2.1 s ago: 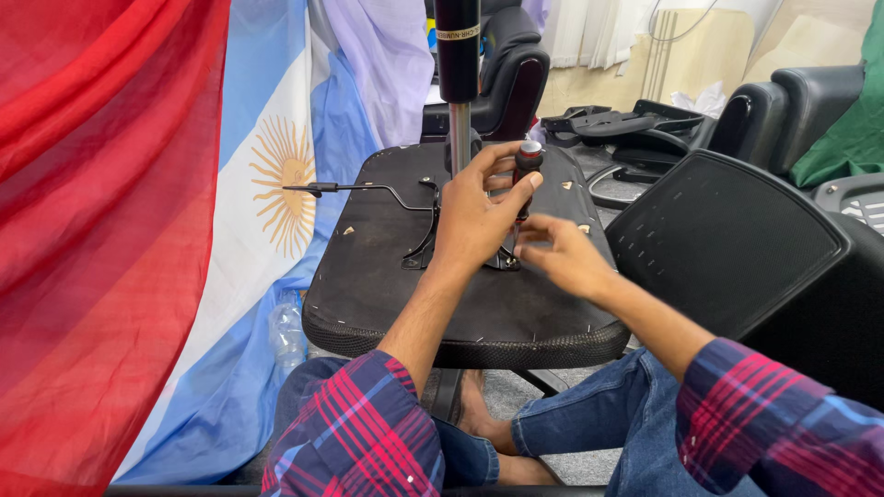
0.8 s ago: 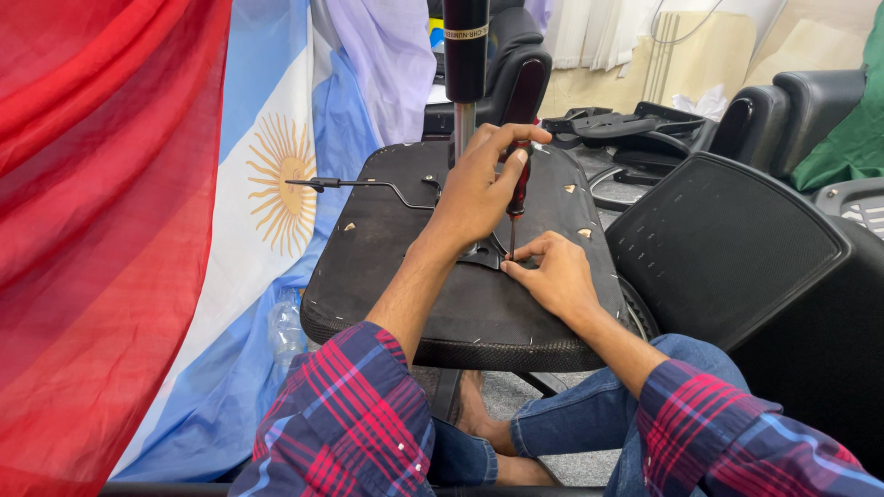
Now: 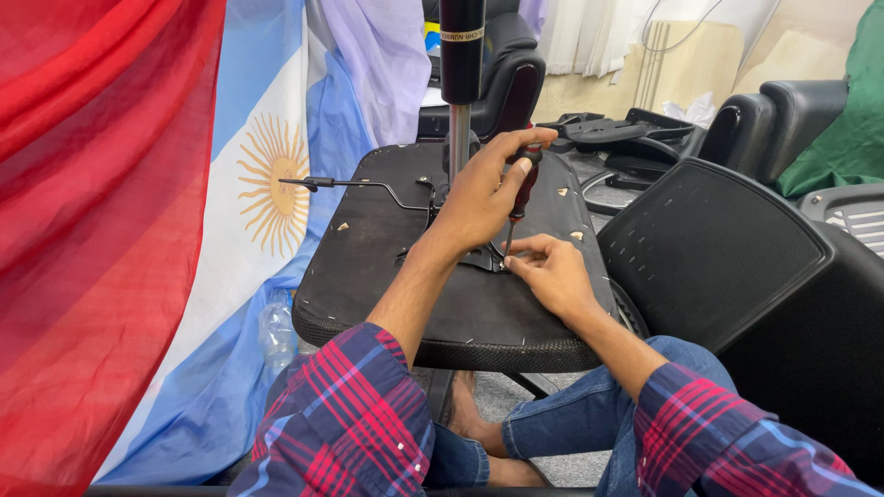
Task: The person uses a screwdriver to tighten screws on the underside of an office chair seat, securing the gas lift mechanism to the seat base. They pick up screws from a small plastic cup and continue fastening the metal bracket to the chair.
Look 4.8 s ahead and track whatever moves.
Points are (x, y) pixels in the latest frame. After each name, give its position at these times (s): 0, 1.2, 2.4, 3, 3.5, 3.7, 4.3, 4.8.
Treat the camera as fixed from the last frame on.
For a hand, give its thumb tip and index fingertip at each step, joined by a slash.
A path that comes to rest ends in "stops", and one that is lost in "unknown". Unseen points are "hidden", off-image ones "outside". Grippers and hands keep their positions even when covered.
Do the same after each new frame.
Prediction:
left hand: (520, 171)/(544, 145) (515, 161)/(523, 132) (535, 173)/(544, 141) (547, 173)/(552, 151) (531, 165)/(546, 145) (542, 168)/(539, 151) (514, 160)/(522, 124) (530, 174)/(528, 144)

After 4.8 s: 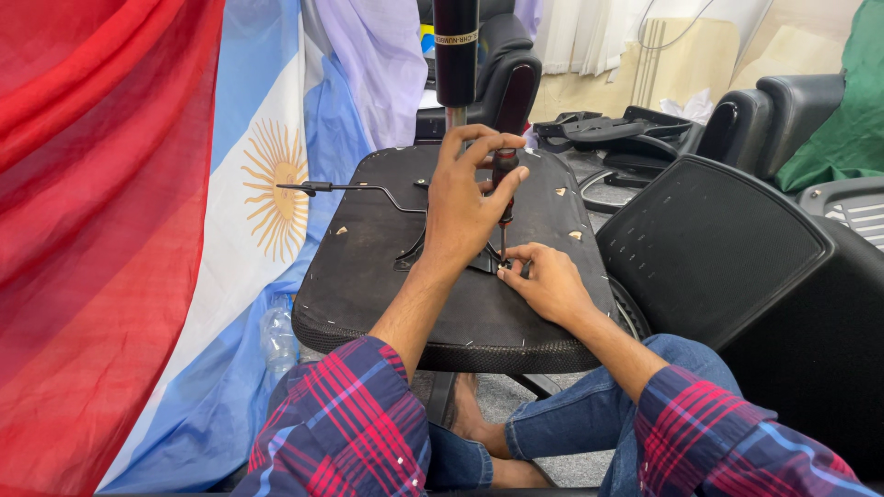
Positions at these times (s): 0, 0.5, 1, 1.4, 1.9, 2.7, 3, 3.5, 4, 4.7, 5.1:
red and black screwdriver: (504, 197) (511, 197) (508, 201) (512, 202) (515, 199) (520, 198) (518, 196) (526, 192) (556, 188) (542, 189) (544, 191)
black office chair seat with gas lift: (454, 251) (454, 251) (454, 251) (454, 251) (454, 251) (455, 249) (458, 248) (472, 246) stops
left hand: (525, 174)/(522, 144) (517, 173)/(533, 144) (525, 168)/(519, 150) (525, 179)/(512, 155) (522, 177)/(496, 154) (455, 258)/(418, 217) (465, 268)/(422, 216) (483, 262)/(453, 244) (484, 259)/(463, 252) (477, 260)/(462, 254) (477, 260)/(464, 255)
right hand: (503, 275)/(507, 255) (502, 275)/(507, 256) (503, 275)/(506, 256) (506, 278)/(508, 257) (533, 155)/(523, 122) (530, 162)/(525, 137) (528, 156)/(526, 134) (526, 154)/(540, 134) (559, 150)/(568, 143) (541, 181)/(546, 165) (545, 184)/(548, 166)

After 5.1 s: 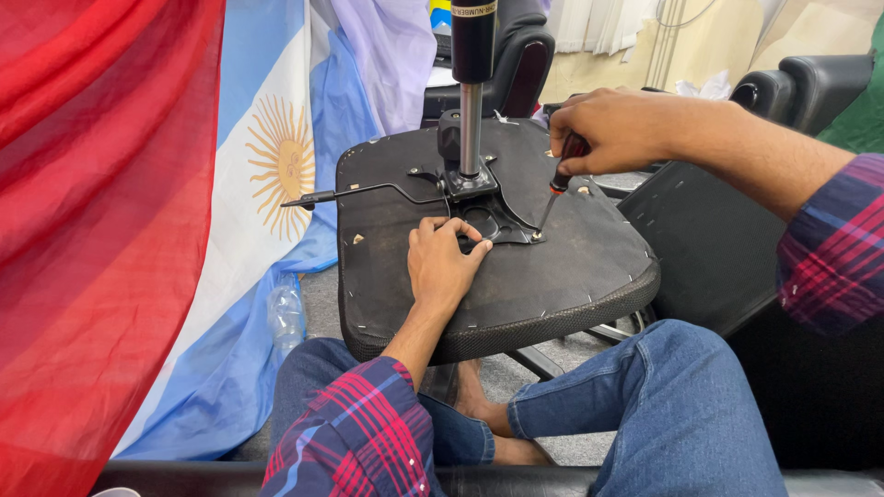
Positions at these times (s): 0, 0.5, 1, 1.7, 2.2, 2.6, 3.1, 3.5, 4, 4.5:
red and black screwdriver: (561, 177) (561, 178) (563, 179) (570, 177) (569, 176) (572, 171) (572, 168) (564, 172) (556, 182) (541, 186)
left hand: (489, 246)/(475, 240) (488, 248)/(475, 242) (490, 248)/(477, 242) (490, 248)/(478, 241) (488, 249)/(477, 243) (490, 250)/(482, 244) (490, 248)/(483, 243) (481, 247)/(471, 242) (464, 250)/(453, 240) (456, 253)/(444, 239)
right hand: (562, 169)/(566, 151) (556, 171)/(565, 157) (576, 169)/(565, 152) (563, 162)/(574, 157) (575, 171)/(562, 151) (565, 163)/(575, 152) (574, 167)/(571, 147) (558, 165)/(564, 151) (569, 180)/(560, 160) (531, 171)/(544, 162)

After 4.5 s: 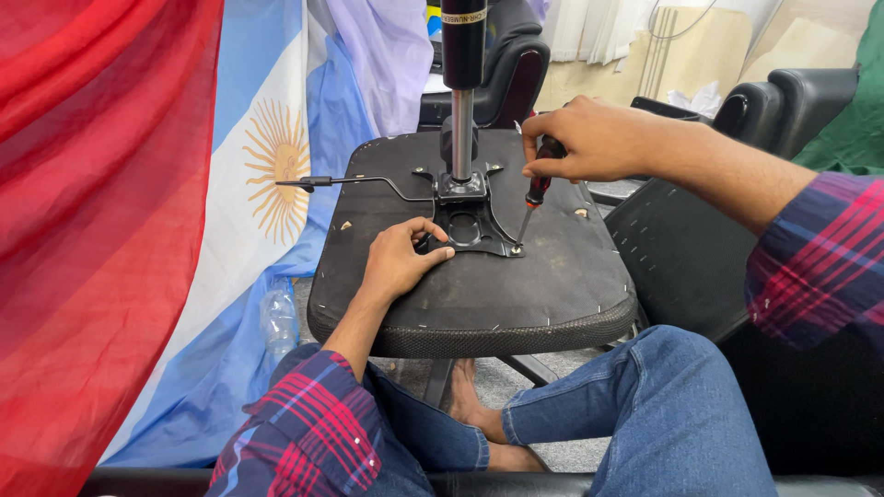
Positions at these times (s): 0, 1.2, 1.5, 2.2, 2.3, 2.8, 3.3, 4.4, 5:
right hand: (527, 174)/(541, 165) (553, 182)/(547, 160) (533, 178)/(555, 167) (518, 166)/(540, 162) (528, 171)/(543, 159) (540, 184)/(544, 162) (529, 174)/(542, 151) (551, 176)/(548, 151) (531, 176)/(533, 157)

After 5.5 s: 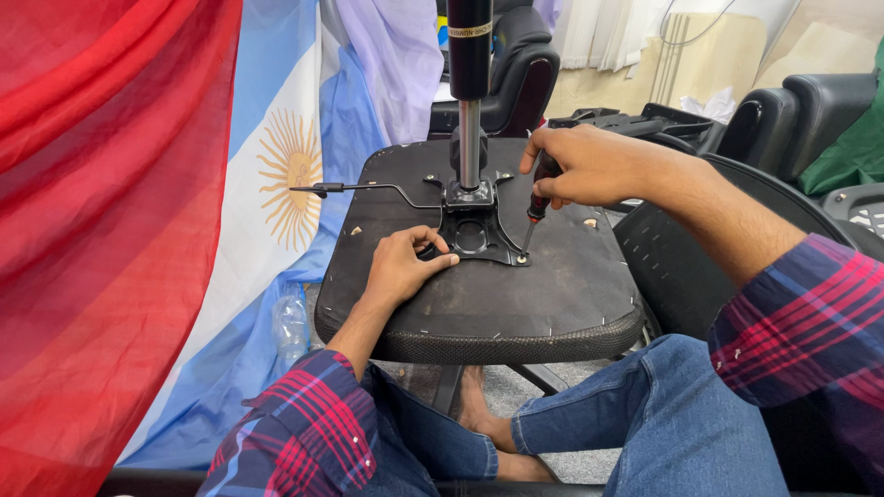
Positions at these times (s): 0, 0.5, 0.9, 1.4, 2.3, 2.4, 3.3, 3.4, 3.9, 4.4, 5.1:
left hand: (456, 261)/(441, 253) (450, 257)/(436, 246) (482, 265)/(481, 232) (496, 271)/(488, 235) (495, 270)/(491, 243) (495, 270)/(491, 243) (497, 268)/(492, 242) (496, 268)/(492, 242) (496, 268)/(492, 242) (500, 266)/(485, 230) (514, 244)/(506, 210)
right hand: (541, 187)/(530, 169) (534, 188)/(534, 174) (524, 179)/(536, 172) (522, 189)/(522, 171) (524, 185)/(545, 180) (527, 189)/(543, 178) (528, 195)/(530, 178) (524, 189)/(534, 181) (536, 195)/(536, 182) (546, 196)/(546, 167) (518, 179)/(538, 164)

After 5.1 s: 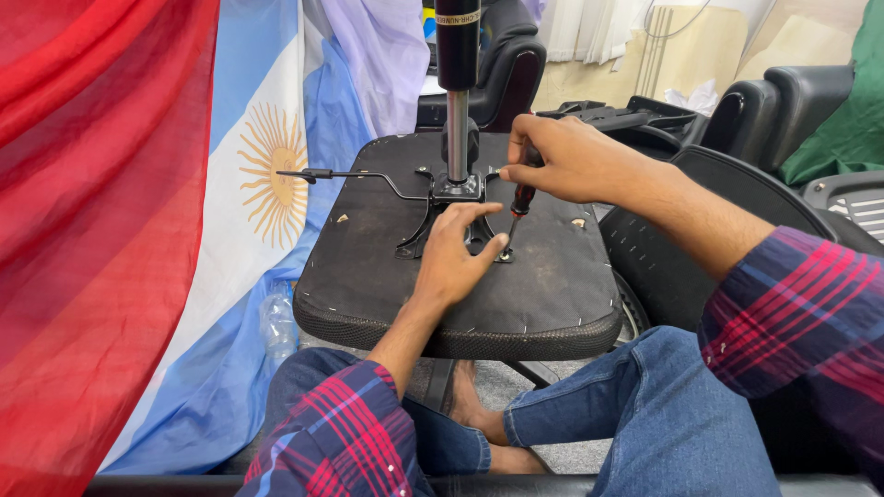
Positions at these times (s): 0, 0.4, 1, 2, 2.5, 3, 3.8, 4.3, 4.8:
red and black screwdriver: (524, 195) (522, 189) (521, 188) (527, 186) (542, 180) (552, 177) (547, 183) (543, 186) (536, 183)
black office chair seat with gas lift: (460, 240) (460, 240) (460, 240) (463, 239) (468, 237) (478, 240) stops
left hand: (504, 241)/(495, 207) (531, 206)/(512, 190) (525, 213)/(504, 192) (482, 257)/(482, 235) (488, 252)/(484, 232) (497, 248)/(494, 228) (485, 249)/(487, 229) (485, 251)/(478, 230) (486, 250)/(482, 240)
right hand: (507, 175)/(527, 160) (498, 145)/(495, 148) (529, 140)/(500, 146) (540, 113)/(532, 134) (534, 159)/(538, 144) (562, 173)/(544, 157) (543, 179)/(548, 160) (543, 186)/(542, 172) (530, 183)/(538, 173)

